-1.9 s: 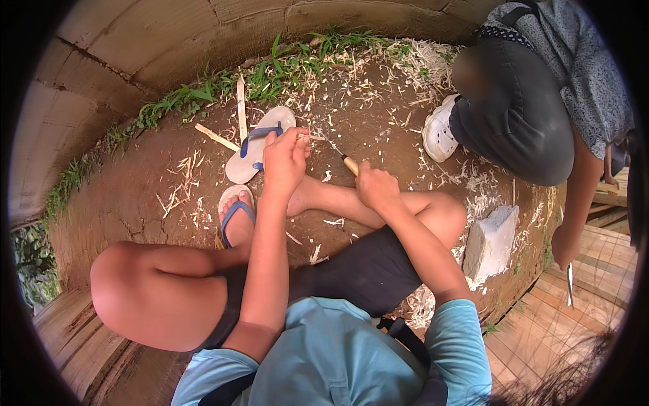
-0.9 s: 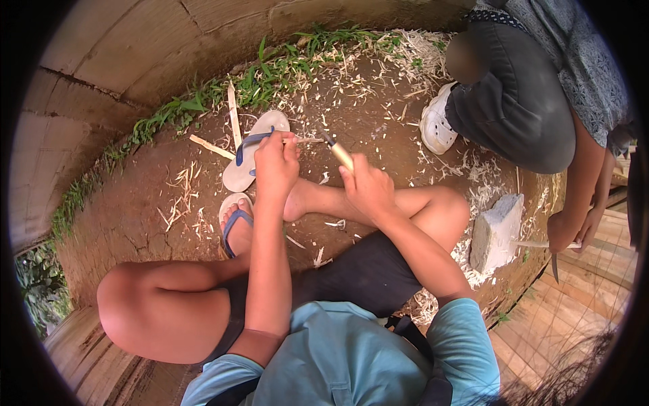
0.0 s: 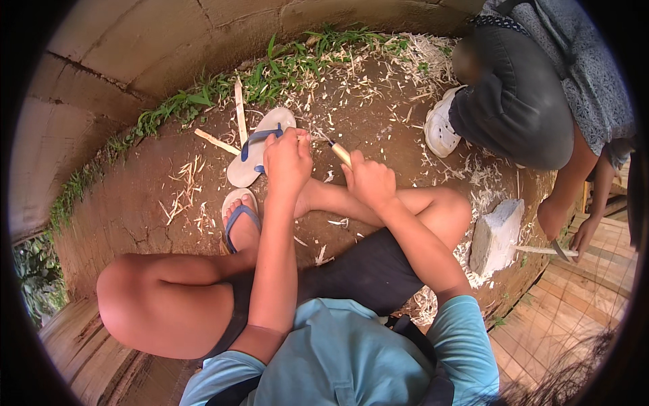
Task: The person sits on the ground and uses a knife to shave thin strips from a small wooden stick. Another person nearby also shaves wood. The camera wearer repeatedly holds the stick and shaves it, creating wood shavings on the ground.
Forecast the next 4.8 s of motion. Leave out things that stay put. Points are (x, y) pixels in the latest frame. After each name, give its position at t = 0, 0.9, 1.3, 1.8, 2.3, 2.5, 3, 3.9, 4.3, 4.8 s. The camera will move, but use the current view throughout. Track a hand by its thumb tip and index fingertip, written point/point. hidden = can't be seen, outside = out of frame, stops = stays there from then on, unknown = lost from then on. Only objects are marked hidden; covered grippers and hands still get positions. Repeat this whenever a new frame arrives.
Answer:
curved knife with wooden handle: (331, 142) (334, 154) (333, 143) (387, 128) (380, 125) (342, 154) (338, 141) (383, 126) (350, 149) (332, 147)
left hand: (303, 137)/(300, 137) (302, 135)/(299, 135) (306, 135)/(303, 135) (307, 135)/(303, 134) (309, 136)/(305, 134) (307, 136)/(304, 134) (309, 134)/(306, 133) (308, 135)/(306, 133) (298, 133)/(292, 138) (287, 133)/(275, 143)
right hand: (347, 167)/(357, 159) (350, 180)/(360, 174) (350, 169)/(361, 160) (362, 156)/(370, 150) (362, 157)/(374, 147) (359, 175)/(369, 167) (355, 173)/(366, 162) (358, 160)/(369, 154) (361, 171)/(374, 169) (348, 167)/(357, 158)

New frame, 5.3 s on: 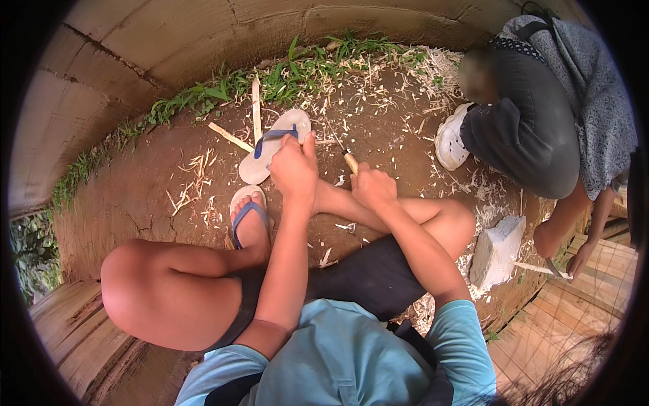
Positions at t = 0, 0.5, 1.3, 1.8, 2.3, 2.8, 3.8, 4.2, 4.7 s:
curved knife with wooden handle: (344, 151) (341, 149) (353, 124) (346, 147) (347, 154) (352, 152) (347, 157) (353, 160) (356, 139)
left hand: (309, 135)/(296, 146) (312, 133)/(300, 144) (316, 132)/(305, 141) (318, 134)/(310, 144) (313, 134)/(305, 146) (320, 135)/(311, 144) (319, 136)/(309, 143) (323, 136)/(310, 142) (314, 138)/(308, 140)
right hand: (353, 175)/(365, 170) (355, 174)/(367, 171) (363, 154)/(372, 149) (359, 170)/(369, 164) (362, 176)/(373, 173) (364, 175)/(375, 171) (360, 185)/(370, 181) (361, 178)/(372, 173) (365, 166)/(375, 162)

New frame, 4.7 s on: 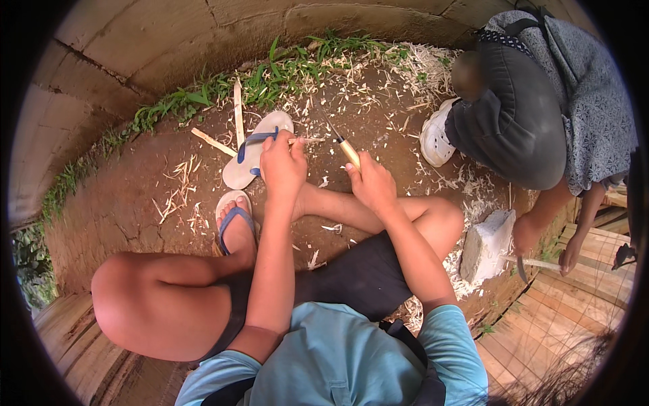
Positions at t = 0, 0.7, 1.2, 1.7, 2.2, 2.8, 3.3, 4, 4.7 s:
curved knife with wooden handle: (340, 139) (335, 147) (336, 156) (333, 149) (385, 145) (337, 143) (333, 145) (332, 150) (329, 136)
left hand: (296, 140)/(291, 142) (290, 147)/(288, 143) (298, 145)/(294, 141) (308, 146)/(303, 142) (307, 146)/(300, 141) (307, 144)/(300, 140) (311, 144)/(304, 143) (302, 141)/(294, 140) (308, 144)/(299, 141)
right hand: (350, 166)/(360, 161) (348, 170)/(358, 162) (355, 181)/(361, 176) (345, 175)/(356, 168) (359, 160)/(371, 154) (344, 169)/(355, 161) (349, 172)/(358, 165) (345, 174)/(356, 168) (340, 156)/(351, 150)

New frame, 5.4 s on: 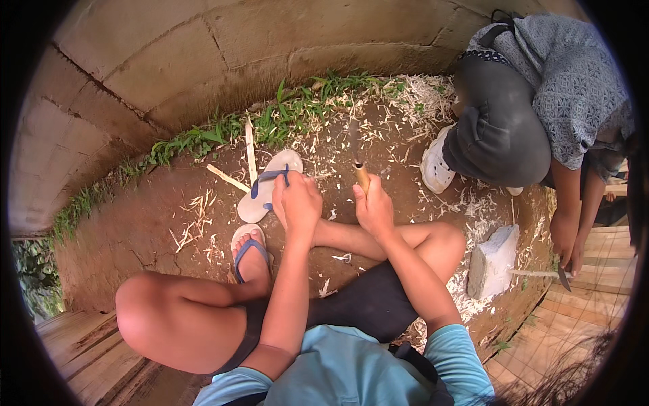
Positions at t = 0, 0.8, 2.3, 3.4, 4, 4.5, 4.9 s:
curved knife with wooden handle: (358, 163) (348, 194) (374, 167) (340, 184) (344, 182) (338, 181) (346, 186)
right hand: (356, 187)/(367, 177) (362, 212)/(371, 206) (358, 184)/(365, 176) (350, 208)/(358, 209) (356, 206)/(366, 201) (345, 195)/(355, 187) (356, 206)/(366, 200)

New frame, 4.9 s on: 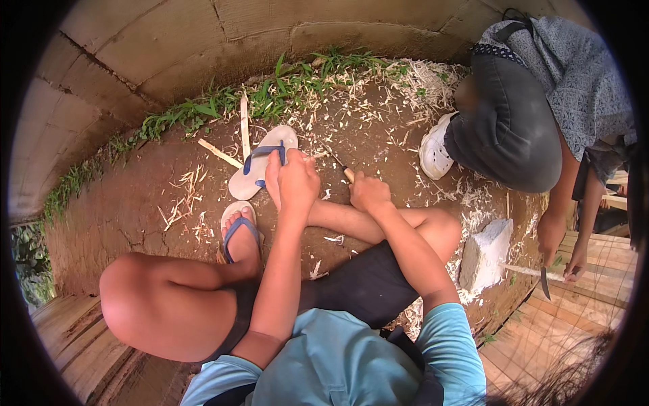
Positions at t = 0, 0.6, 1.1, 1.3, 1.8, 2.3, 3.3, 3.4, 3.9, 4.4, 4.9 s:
curved knife with wooden handle: (343, 166) (342, 167) (336, 159) (349, 153) (339, 148) (334, 154) (333, 165) (332, 151) (338, 148) (343, 149) (332, 160)
right hand: (351, 187)/(361, 182) (352, 185)/(363, 179) (346, 178)/(357, 174) (344, 172)/(355, 164) (344, 175)/(355, 166) (340, 174)/(350, 167) (344, 186)/(356, 182) (338, 173)/(348, 165) (344, 170)/(354, 160) (350, 173)/(363, 172) (346, 183)/(358, 180)

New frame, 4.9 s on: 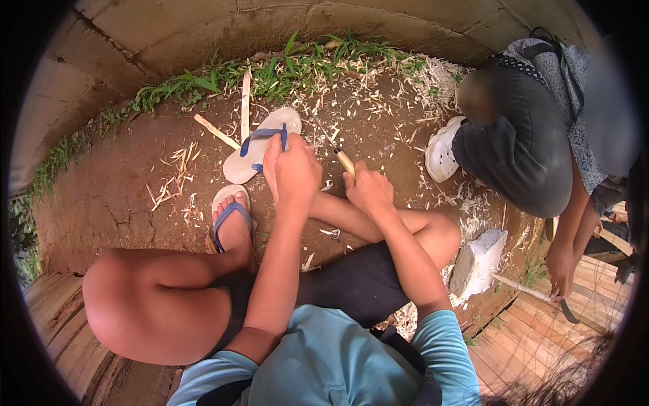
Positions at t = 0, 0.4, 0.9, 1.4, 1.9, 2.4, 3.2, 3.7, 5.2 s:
curved knife with wooden handle: (336, 149) (368, 130) (440, 112) (402, 119) (401, 128) (352, 125) (330, 134) (335, 130) (330, 144)
thin whittled wooden stick: (313, 147) (335, 107) (360, 101) (352, 148) (332, 134) (322, 131) (323, 124) (324, 134) (317, 136)
left hand: (307, 145)/(300, 143) (286, 116)/(298, 118) (299, 117)/(317, 123) (326, 147)/(325, 154) (323, 136)/(338, 137) (317, 133)/(327, 125) (317, 138)/(322, 147) (321, 146)/(328, 143) (314, 152)/(316, 156)
right hand: (349, 175)/(361, 173) (371, 152)/(379, 157) (407, 114)/(399, 108) (388, 117)/(388, 115) (392, 131)/(410, 113) (364, 152)/(364, 124) (347, 155)/(336, 130) (354, 150)/(343, 127) (355, 163)/(335, 143)

